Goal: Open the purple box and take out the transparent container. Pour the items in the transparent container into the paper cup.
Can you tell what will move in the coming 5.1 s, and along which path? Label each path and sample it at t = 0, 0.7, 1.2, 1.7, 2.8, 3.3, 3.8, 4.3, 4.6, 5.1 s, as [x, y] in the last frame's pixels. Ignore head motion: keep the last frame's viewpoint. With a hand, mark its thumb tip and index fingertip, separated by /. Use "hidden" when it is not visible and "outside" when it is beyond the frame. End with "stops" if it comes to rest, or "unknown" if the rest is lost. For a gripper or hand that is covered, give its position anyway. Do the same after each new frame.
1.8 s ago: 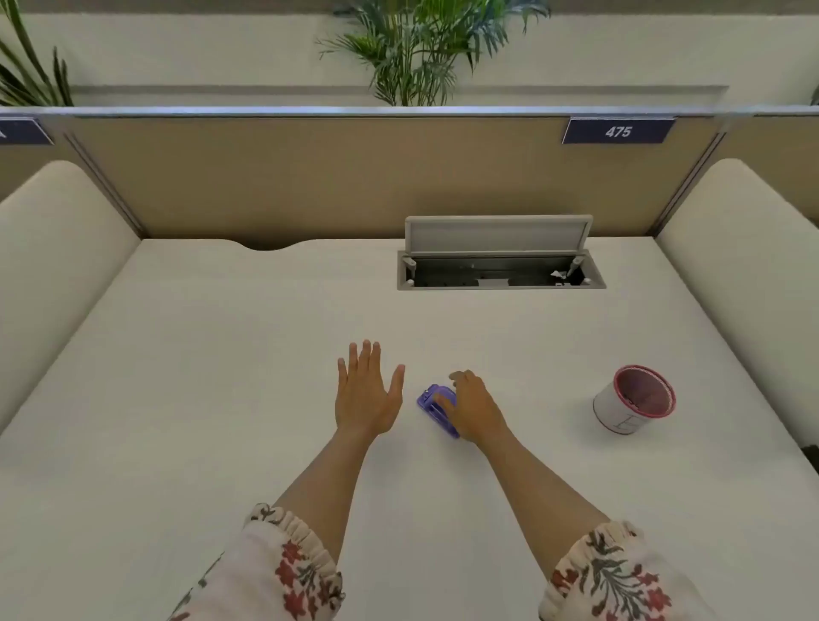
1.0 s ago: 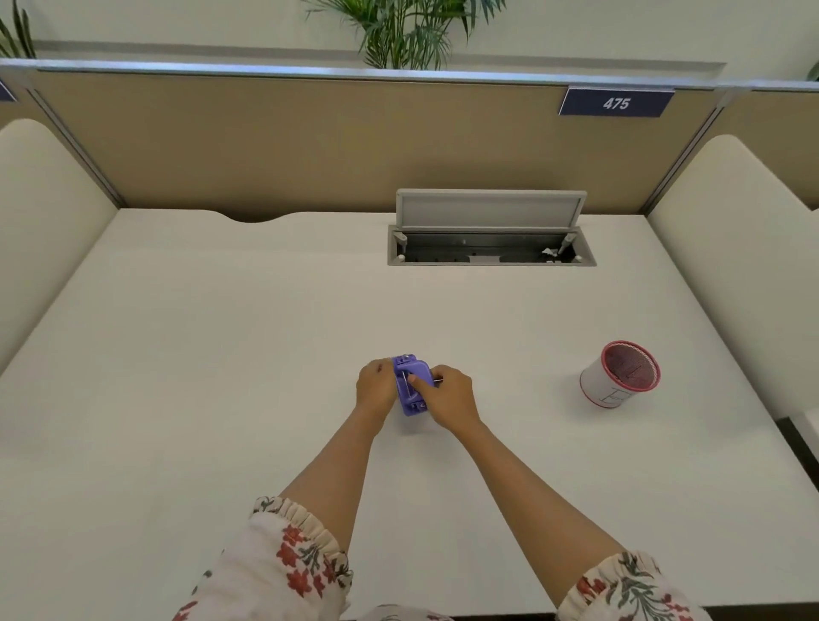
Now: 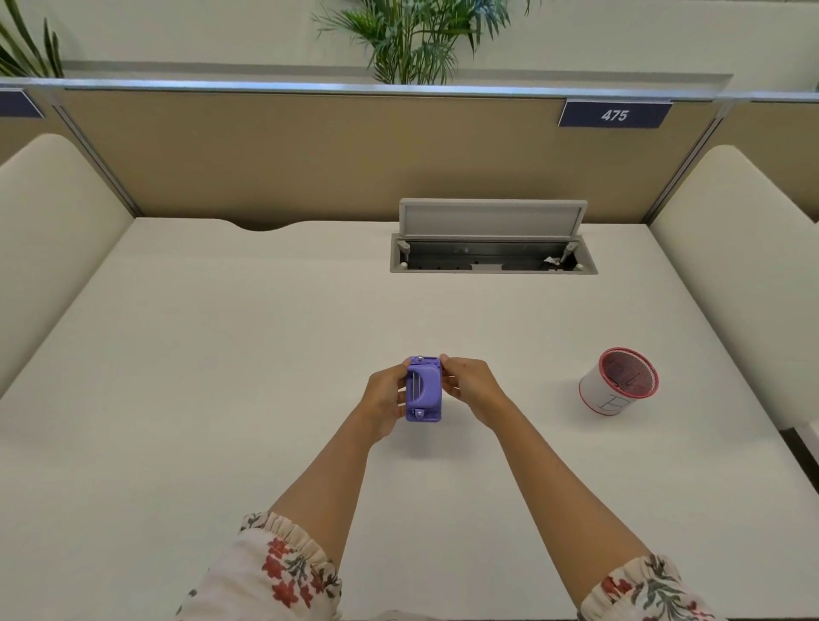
purple hole punch: [424, 389] [425, 379] [425, 376] [436, 347] [436, 340] [464, 344] [464, 380] [455, 391] [456, 398] [459, 400]
transparent plastic tray: hidden hidden hidden hidden [418, 353] [420, 351] [406, 353] [404, 356] [410, 357] [441, 365]
small white paper bits: hidden hidden hidden hidden hidden [420, 356] [406, 358] [404, 362] [410, 364] [438, 372]
left hand: [414, 364]/[426, 370] [410, 354]/[426, 358] [405, 352]/[421, 356] [418, 351]/[438, 351] [407, 355]/[429, 354] [400, 356]/[417, 355] [389, 357]/[405, 358] [388, 362]/[403, 363] [393, 362]/[409, 364] [423, 364]/[440, 370]
right hand: [442, 357]/[430, 374] [432, 352]/[431, 363] [428, 355]/[426, 363] [445, 324]/[443, 333] [450, 321]/[448, 330] [474, 331]/[448, 337] [462, 374]/[457, 375] [452, 385]/[453, 390] [456, 389]/[462, 393] [479, 337]/[469, 352]

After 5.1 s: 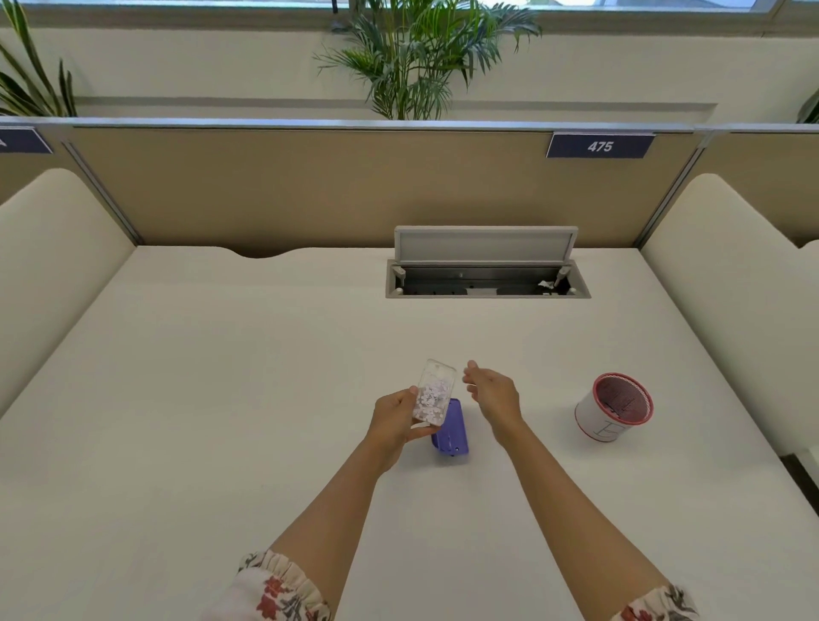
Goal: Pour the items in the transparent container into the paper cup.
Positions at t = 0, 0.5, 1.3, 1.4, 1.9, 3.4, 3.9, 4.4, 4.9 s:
transparent plastic tray: [434, 392] [473, 393] [639, 391] [640, 392] [632, 392] [629, 403] [647, 387] [652, 382] [508, 387]
small white paper bits: [431, 399] [470, 398] [626, 399] [625, 400] [617, 410] stops
left hand: [415, 392]/[433, 397] [453, 391]/[469, 397] [573, 410]/[578, 392] [592, 422]/[597, 394] [596, 441]/[607, 404] [600, 436]/[607, 402] [599, 435]/[608, 402] [598, 425]/[591, 388] [472, 367]/[485, 377]
right hand: [471, 363]/[462, 378] [500, 376]/[492, 374] [677, 393]/[675, 389] [678, 390]/[673, 388] [660, 392]/[657, 388] [654, 413]/[660, 406] [679, 403]/[682, 399] [688, 389]/[689, 388] [538, 376]/[539, 369]

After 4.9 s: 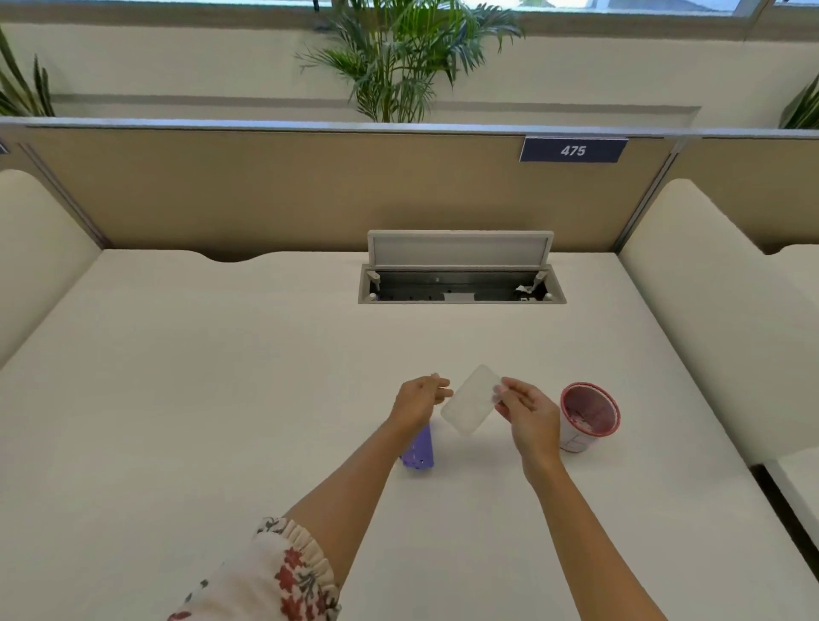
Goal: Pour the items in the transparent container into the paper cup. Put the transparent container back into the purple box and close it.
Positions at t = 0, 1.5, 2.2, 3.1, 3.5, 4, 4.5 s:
purple hole punch: [420, 447] [418, 416] [388, 410] [396, 418] [394, 421] [394, 424] [390, 412]
transparent plastic tray: [471, 399] [368, 403] [380, 400] hidden hidden hidden hidden
left hand: [436, 377]/[450, 388] [358, 398]/[370, 393] [383, 394]/[399, 393] [388, 394]/[410, 395] [389, 390]/[408, 391] [388, 394]/[406, 393] [377, 387]/[395, 385]
right hand: [501, 388]/[503, 380] [437, 404]/[435, 384] [408, 401]/[407, 377] [418, 406]/[418, 379] [413, 409]/[413, 386] [411, 411]/[413, 393] [406, 425]/[406, 406]

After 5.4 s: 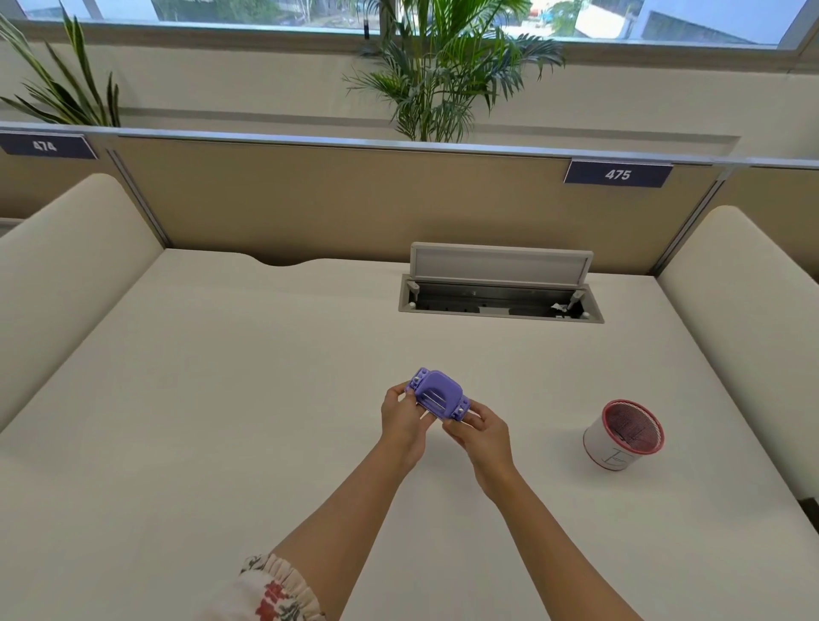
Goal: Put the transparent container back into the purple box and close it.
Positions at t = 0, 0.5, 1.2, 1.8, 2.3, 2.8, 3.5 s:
purple hole punch: [439, 394] [439, 389] [431, 404] [406, 396] [395, 344] [373, 326] [371, 331]
left hand: [420, 393]/[419, 383] [428, 399]/[425, 382] [425, 400]/[423, 385] [398, 384]/[406, 379] [364, 346]/[371, 343] [356, 331]/[361, 320] [359, 347]/[350, 325]
right hand: [446, 424]/[453, 400] [439, 418]/[457, 397] [445, 411]/[440, 402] [416, 386]/[405, 362] [407, 343]/[414, 328] [387, 332]/[395, 321] [384, 340]/[392, 329]

